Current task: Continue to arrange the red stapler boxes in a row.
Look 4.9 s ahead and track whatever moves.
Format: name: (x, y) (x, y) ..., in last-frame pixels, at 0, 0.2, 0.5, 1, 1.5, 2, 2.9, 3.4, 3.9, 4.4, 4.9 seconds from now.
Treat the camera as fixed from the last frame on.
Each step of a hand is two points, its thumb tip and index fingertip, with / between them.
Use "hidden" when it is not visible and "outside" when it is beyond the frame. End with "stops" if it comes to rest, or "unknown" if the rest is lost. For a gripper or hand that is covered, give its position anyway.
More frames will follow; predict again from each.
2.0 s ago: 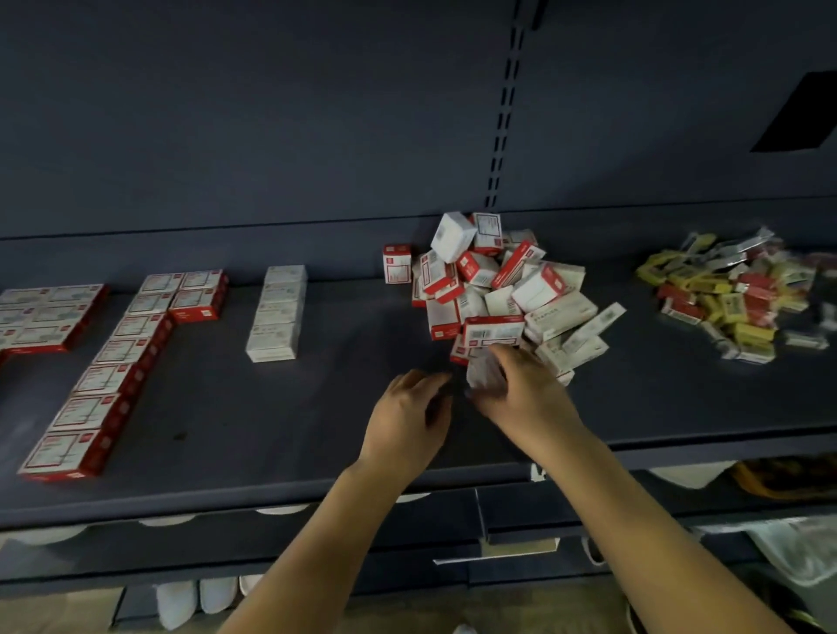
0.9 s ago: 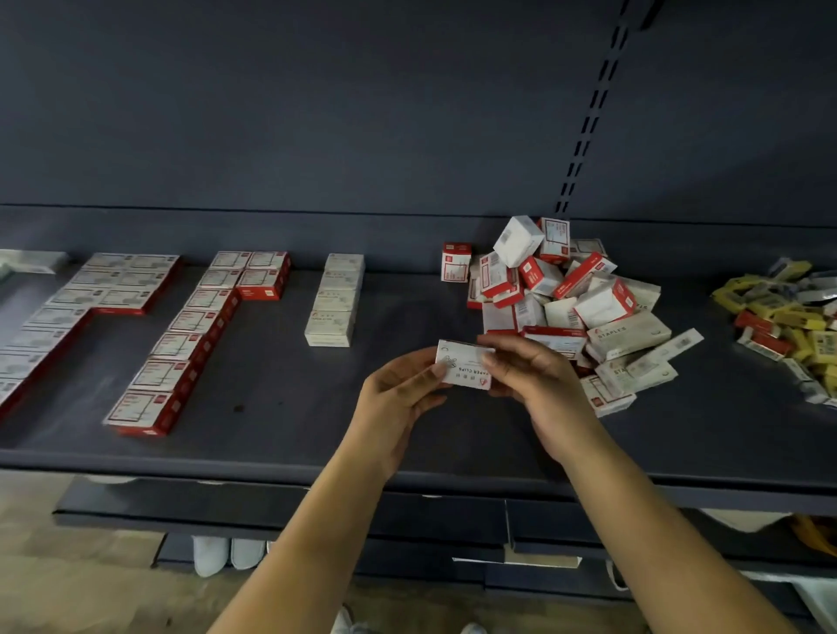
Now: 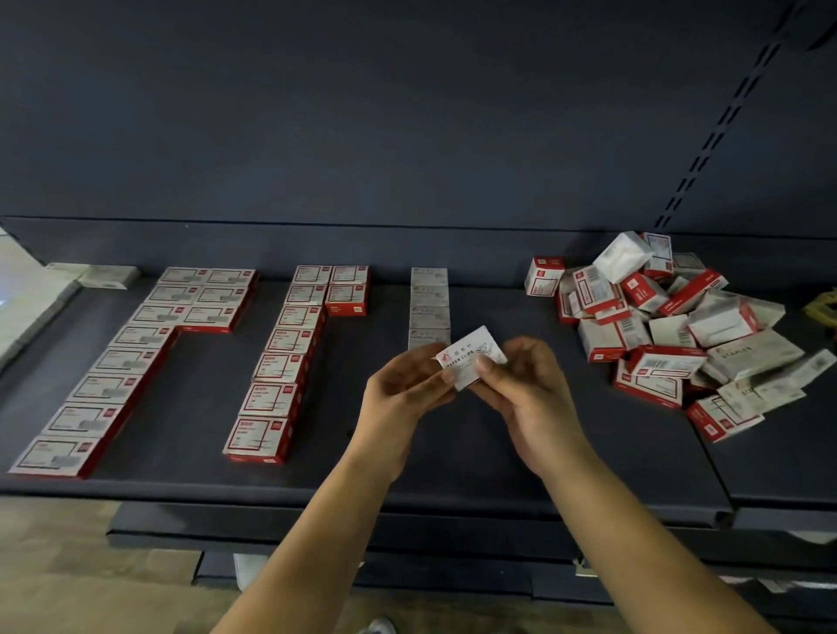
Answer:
white paper clip box: (471, 357) (458, 357) (450, 369) (429, 386) (431, 371) (430, 369) (430, 376) stops
flat red and white staple box: (667, 362) (667, 362) (667, 362) (667, 362) (667, 362) (667, 362) (667, 362) (665, 363) (669, 363) (677, 386) (611, 408)
left hand: (453, 371)/(451, 348) (436, 364)/(438, 343) (427, 368)/(434, 351) (385, 385)/(398, 355) (421, 376)/(411, 346) (420, 376)/(418, 350) (578, 405)/(566, 368) (634, 414)/(627, 375) (635, 398)/(621, 373) (652, 402)/(659, 385) (611, 362)/(616, 341)
right hand: (482, 362)/(493, 349) (459, 372)/(483, 322) (450, 394)/(459, 336) (431, 401)/(442, 357) (428, 383)/(446, 348) (429, 381)/(436, 346) (635, 383)/(631, 358) (689, 357)/(669, 334) (692, 351)/(677, 331) (701, 362)/(685, 349) (638, 390)/(628, 371)

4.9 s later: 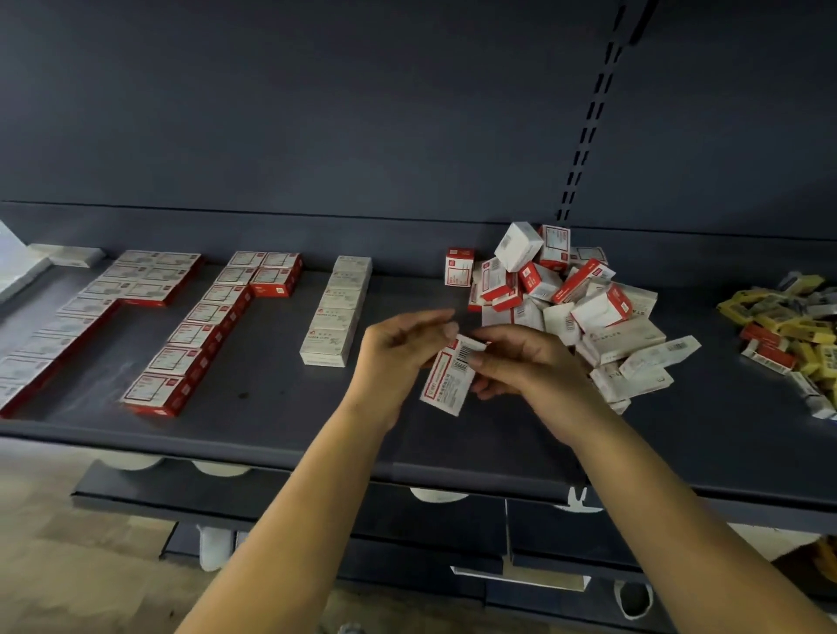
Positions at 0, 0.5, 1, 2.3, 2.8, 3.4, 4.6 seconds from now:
flat red and white staple box: (452, 375) (307, 351) (179, 357) (132, 315) (121, 307) (47, 311) (147, 311)
left hand: (451, 331)/(456, 312) (263, 356)/(285, 341) (129, 368)/(153, 357) (39, 337)/(52, 323) (54, 309)/(70, 292) (57, 292)/(70, 272) (74, 307)/(84, 298)
right hand: (468, 356)/(461, 339) (319, 357)/(327, 346) (191, 369)/(208, 353) (142, 305)/(135, 299) (127, 298)/(124, 290) (15, 307)/(51, 258) (130, 323)/(139, 301)

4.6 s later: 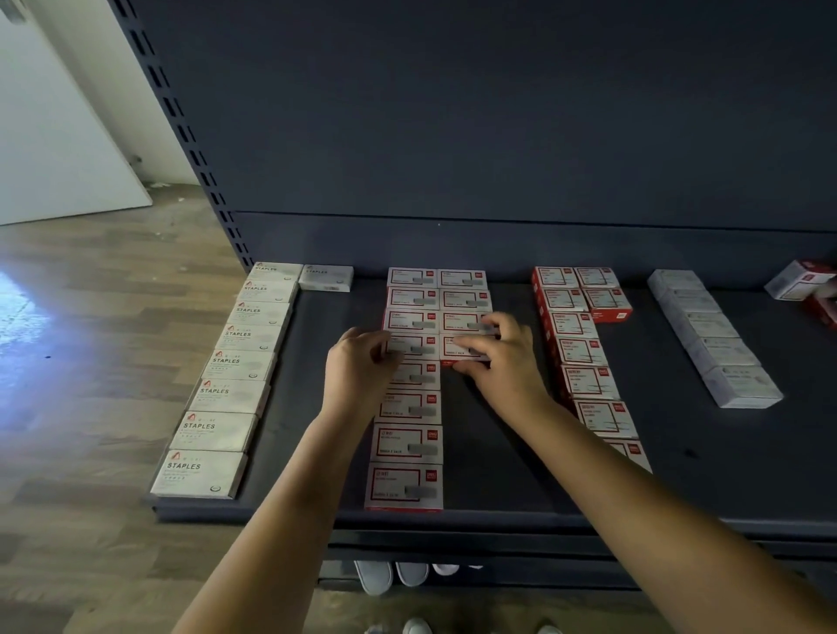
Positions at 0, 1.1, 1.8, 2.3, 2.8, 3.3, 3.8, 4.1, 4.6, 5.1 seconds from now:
flat red and white staple box: outside outside outside outside outside outside outside outside (600, 398) (462, 377)
left hand: (396, 350)/(394, 337) (792, 402)/(767, 381) outside outside outside outside outside (835, 417)/(803, 393) (560, 387)/(549, 361) (388, 391)/(393, 375)
right hand: (457, 365)/(456, 336) (792, 409)/(768, 386) outside outside outside outside outside outside (591, 433)/(586, 372) (458, 386)/(442, 344)

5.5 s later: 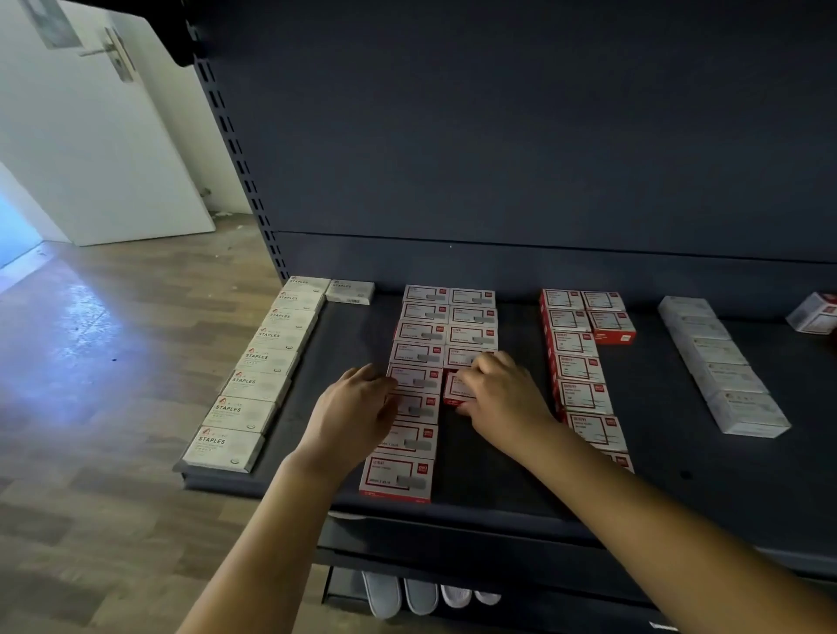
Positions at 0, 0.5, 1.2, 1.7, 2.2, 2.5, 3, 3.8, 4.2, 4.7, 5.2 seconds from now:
left hand: (398, 400)/(397, 392) (410, 399)/(409, 380) (731, 448)/(701, 434) outside outside/(836, 356) outside outside outside outside outside (788, 439)/(774, 429)
right hand: (451, 397)/(450, 366) (447, 396)/(443, 372) (734, 440)/(712, 425) outside outside outside outside outside outside outside (812, 421)/(816, 412)

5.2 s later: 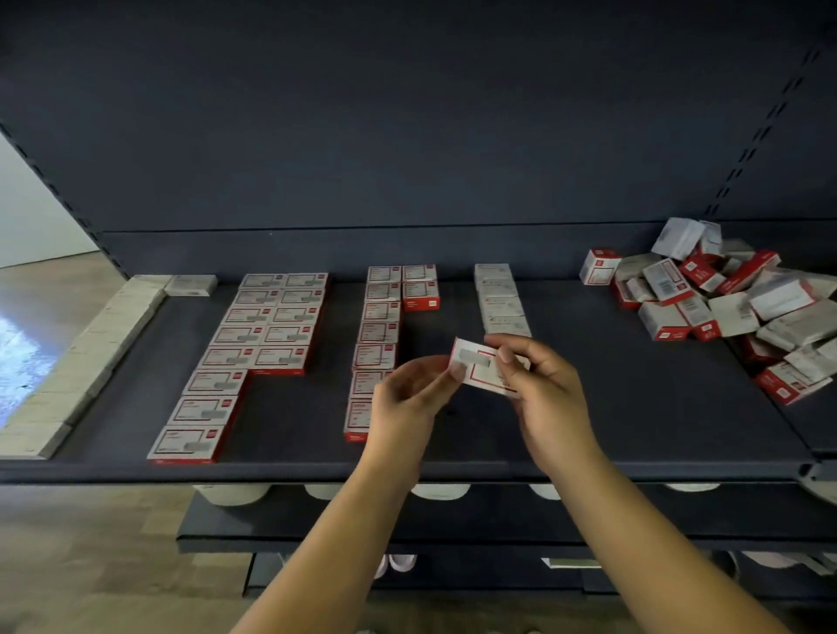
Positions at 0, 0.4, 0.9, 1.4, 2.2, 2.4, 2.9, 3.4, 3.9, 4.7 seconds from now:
flat red and white staple box: (487, 367) (342, 391) (309, 366) (269, 372) (277, 382) stops
left hand: (466, 364)/(461, 358) (362, 349)/(362, 335) (289, 362)/(294, 342) (238, 362)/(245, 347) (207, 375)/(216, 372) (203, 374)/(212, 364) (192, 378)/(214, 363) (306, 374)/(303, 344) (567, 369)/(559, 362) (636, 351)/(630, 336)
right hand: (494, 349)/(483, 340) (377, 361)/(370, 354) (330, 367)/(333, 340) (258, 393)/(260, 339) (274, 419)/(263, 392) (279, 413)/(263, 387) (295, 393)/(278, 370) (325, 376)/(317, 345) (603, 368)/(597, 341) (707, 332)/(697, 305)

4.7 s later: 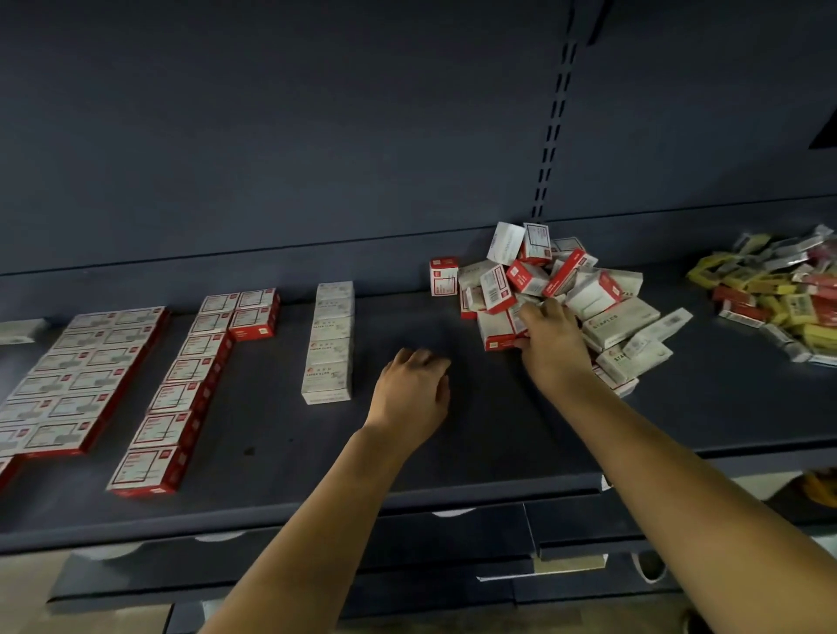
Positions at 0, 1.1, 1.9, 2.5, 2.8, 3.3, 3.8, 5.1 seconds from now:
small red and white box: (527, 318) (460, 369) (277, 370) (246, 349) (251, 348) (250, 346) (242, 345) (242, 345)
left hand: (443, 367)/(449, 350) (444, 377)/(450, 365) (220, 387)/(227, 374) (180, 363)/(192, 346) (192, 362)/(210, 342) (204, 353)/(215, 349) (227, 361)/(233, 326) (422, 387)/(427, 361)
right hand: (531, 338)/(524, 310) (481, 363)/(479, 337) (291, 395)/(275, 348) (251, 360)/(244, 334) (255, 354)/(257, 337) (253, 349)/(249, 331) (256, 354)/(246, 323) (486, 351)/(501, 311)

